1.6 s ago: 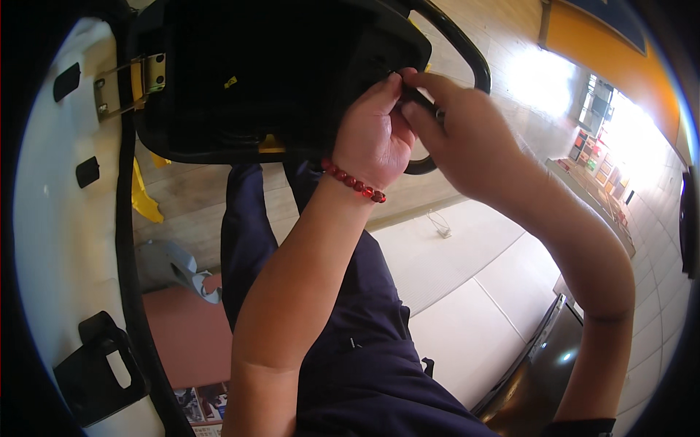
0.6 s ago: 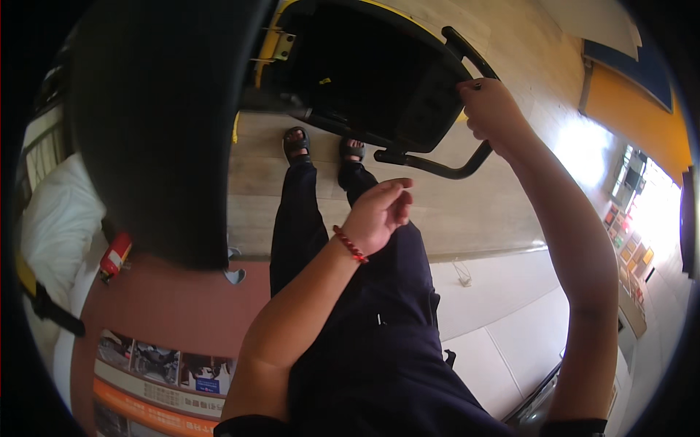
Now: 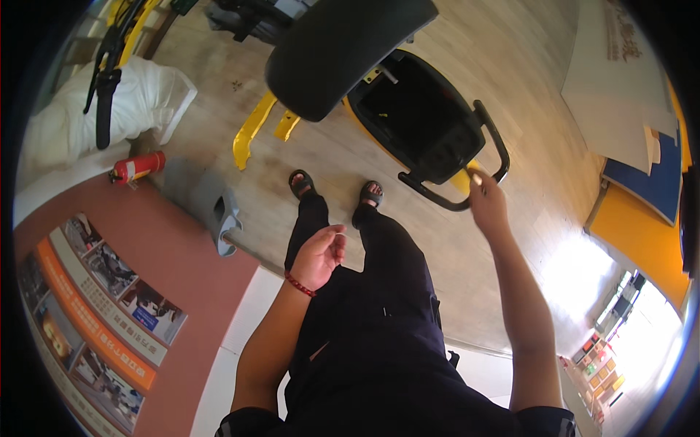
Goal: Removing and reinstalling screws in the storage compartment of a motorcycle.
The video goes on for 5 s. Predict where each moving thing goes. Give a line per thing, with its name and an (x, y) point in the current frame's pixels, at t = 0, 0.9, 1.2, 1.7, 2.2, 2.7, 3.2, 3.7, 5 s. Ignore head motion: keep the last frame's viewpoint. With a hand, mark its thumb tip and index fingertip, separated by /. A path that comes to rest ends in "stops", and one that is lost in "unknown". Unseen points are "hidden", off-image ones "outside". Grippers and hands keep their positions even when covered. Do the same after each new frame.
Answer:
black screwdriver: (477, 180) (237, 227) (261, 187) (271, 163) (271, 162) (270, 162) (270, 162) (270, 162) (297, 193)
small black screw: hidden hidden (296, 107) (302, 108) (299, 106) (295, 113) (293, 113) (294, 112) (279, 165)
left hand: (334, 232)/(345, 229) (241, 219)/(243, 215) (262, 177)/(263, 175) (272, 154)/(272, 154) (272, 153)/(273, 153) (272, 155)/(272, 154) (272, 155)/(272, 154) (272, 154)/(272, 154) (301, 190)/(302, 192)
right hand: (474, 184)/(471, 175) (306, 226)/(308, 216) (315, 145)/(317, 142) (309, 108)/(311, 103) (305, 107)/(306, 105) (304, 115)/(302, 111) (303, 114)/(300, 112) (304, 112)/(302, 111) (301, 175)/(299, 175)

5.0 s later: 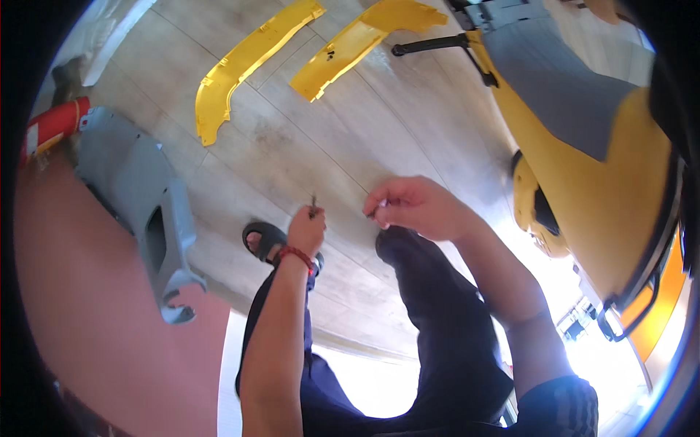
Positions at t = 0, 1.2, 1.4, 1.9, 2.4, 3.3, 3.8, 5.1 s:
black screwdriver: (313, 212) (398, 349) (393, 347) (374, 324) (345, 315) stops
small black screw: (371, 213) (636, 363) (646, 349) (662, 297) stops
left hand: (322, 209)/(322, 211) (398, 353)/(394, 346) (393, 353)/(389, 343) (374, 332)/(367, 322) (348, 320)/(342, 308) stops
right hand: (382, 219)/(371, 214) (598, 369)/(604, 360) (614, 357)/(621, 347) (627, 291)/(631, 287) (626, 286)/(626, 283) stops

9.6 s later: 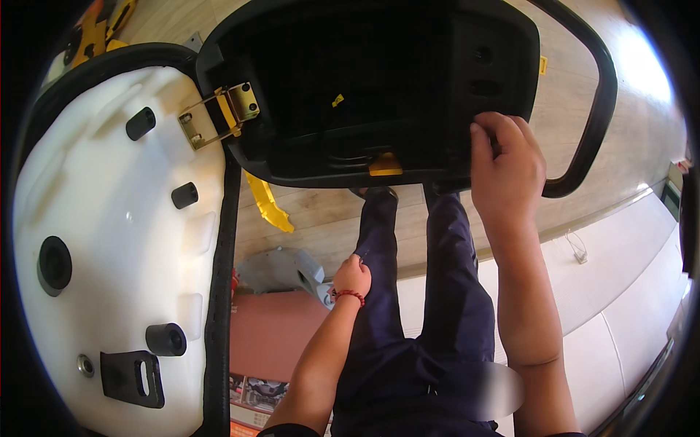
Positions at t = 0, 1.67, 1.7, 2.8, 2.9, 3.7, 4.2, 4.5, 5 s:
black screwdriver: (361, 261) (354, 260) (354, 261) (353, 261) (352, 261) (354, 260) (449, 227) (515, 200) (514, 176)
left hand: (360, 264)/(357, 263) (353, 263)/(352, 260) (353, 263)/(352, 259) (352, 263)/(351, 259) (352, 263)/(350, 259) (354, 262)/(353, 258) (445, 211)/(474, 214) (498, 177)/(512, 175) (500, 157)/(516, 154)
right hand: (483, 130)/(483, 122) (484, 129)/(481, 124) (484, 128)/(482, 123) (480, 123)/(488, 128) (479, 118)/(488, 124) (491, 131)/(499, 135) (466, 273)/(466, 238) (526, 239)/(536, 217) (530, 222)/(540, 200)

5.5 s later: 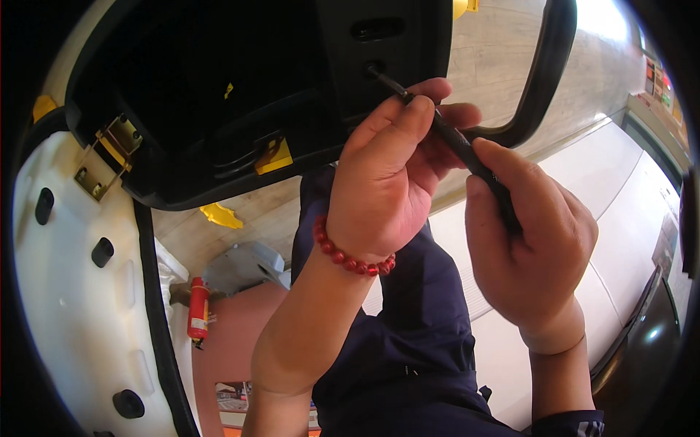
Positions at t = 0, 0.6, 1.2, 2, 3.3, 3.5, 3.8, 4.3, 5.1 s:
black screwdriver: (448, 133) (449, 137) (450, 144) (445, 111) (523, 205) (534, 193) (538, 187) (508, 163) (460, 115)
left hand: (407, 97)/(438, 88) (409, 101)/(442, 97) (416, 113)/(452, 110) (360, 94)/(370, 75) (337, 87)/(329, 85) (330, 97)/(324, 90) (330, 105)/(325, 95) (360, 100)/(354, 92) (330, 127)/(324, 124)
right hand: (483, 181)/(481, 144) (491, 191)/(477, 151) (495, 202)/(471, 141) (505, 176)/(492, 127) (540, 219)/(539, 204) (550, 206)/(548, 193) (556, 196)/(554, 182) (553, 194)/(549, 171) (520, 159)/(520, 130)

